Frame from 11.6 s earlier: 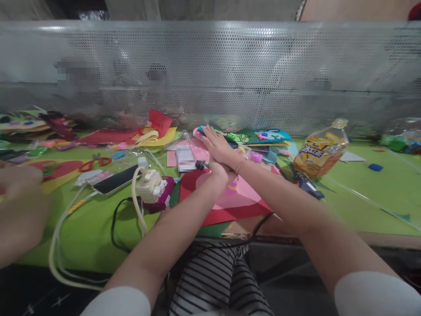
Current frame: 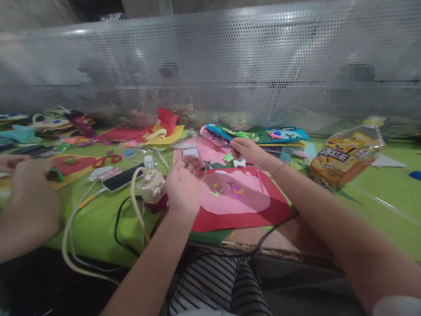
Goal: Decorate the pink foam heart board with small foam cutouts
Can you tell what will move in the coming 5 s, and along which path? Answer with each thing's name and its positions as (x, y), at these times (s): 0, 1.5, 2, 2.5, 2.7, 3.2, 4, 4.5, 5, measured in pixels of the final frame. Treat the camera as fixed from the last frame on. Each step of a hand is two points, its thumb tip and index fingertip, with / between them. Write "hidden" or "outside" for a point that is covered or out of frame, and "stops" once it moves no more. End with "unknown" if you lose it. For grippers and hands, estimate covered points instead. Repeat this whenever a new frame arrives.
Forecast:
left hand: (180, 158)/(193, 160) (222, 217)/(222, 202) (222, 216)/(222, 202) (222, 217)/(221, 203) (223, 217)/(222, 203) (222, 216)/(222, 203) (226, 189)/(226, 182) (225, 185)/(225, 174) (212, 172)/(218, 169)
right hand: (227, 142)/(234, 153) (221, 163)/(224, 165) (222, 166)/(224, 164) (222, 169)/(222, 168) (224, 170)/(223, 169) (229, 171)/(228, 172) (232, 171)/(227, 173) (230, 171)/(224, 173) (228, 169)/(222, 171)

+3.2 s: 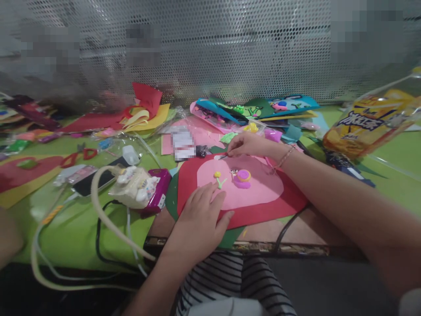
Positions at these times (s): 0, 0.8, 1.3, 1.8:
left hand: (229, 212)/(226, 196) (231, 179)/(229, 169) (228, 173)/(226, 159) (210, 159)/(217, 155)

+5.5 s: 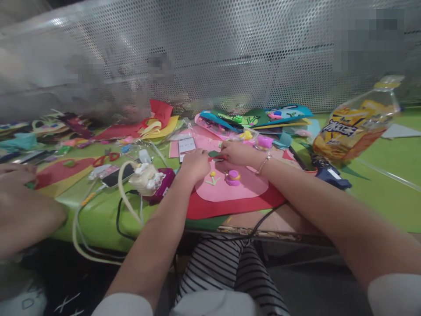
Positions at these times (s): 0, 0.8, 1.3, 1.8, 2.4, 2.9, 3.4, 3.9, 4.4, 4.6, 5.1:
small clear bag of black clay: hidden (220, 140) (216, 141) (221, 146) (219, 144) (218, 144) (221, 145) (221, 147) (212, 142) (213, 143) (216, 147)
left hand: (204, 162)/(207, 159) (212, 142)/(216, 141) (212, 143)/(215, 143) (220, 146)/(219, 148) (219, 140)/(218, 146) (219, 139)/(218, 147) (221, 147)/(218, 148) (222, 147)/(217, 150) (218, 141)/(210, 147) (216, 137)/(211, 144) (219, 139)/(218, 146)
right hand: (225, 157)/(220, 159) (226, 143)/(219, 143) (223, 139)/(222, 139) (219, 143)/(221, 143) (222, 141)/(221, 137) (221, 144)/(221, 142) (222, 147)/(221, 146) (225, 143)/(225, 146) (235, 124)/(235, 123) (229, 132)/(228, 135) (219, 145)/(226, 149)

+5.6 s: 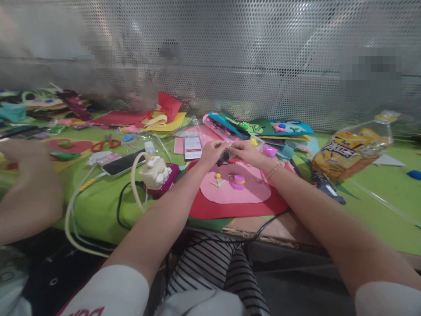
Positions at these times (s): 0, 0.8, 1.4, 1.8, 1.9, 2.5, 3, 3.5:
right hand: (228, 150)/(235, 156) (228, 150)/(235, 156) (231, 151)/(235, 156) (228, 148)/(235, 154) (230, 145)/(235, 152) (233, 139)/(236, 147) (228, 142)/(232, 156) (231, 143)/(237, 152)

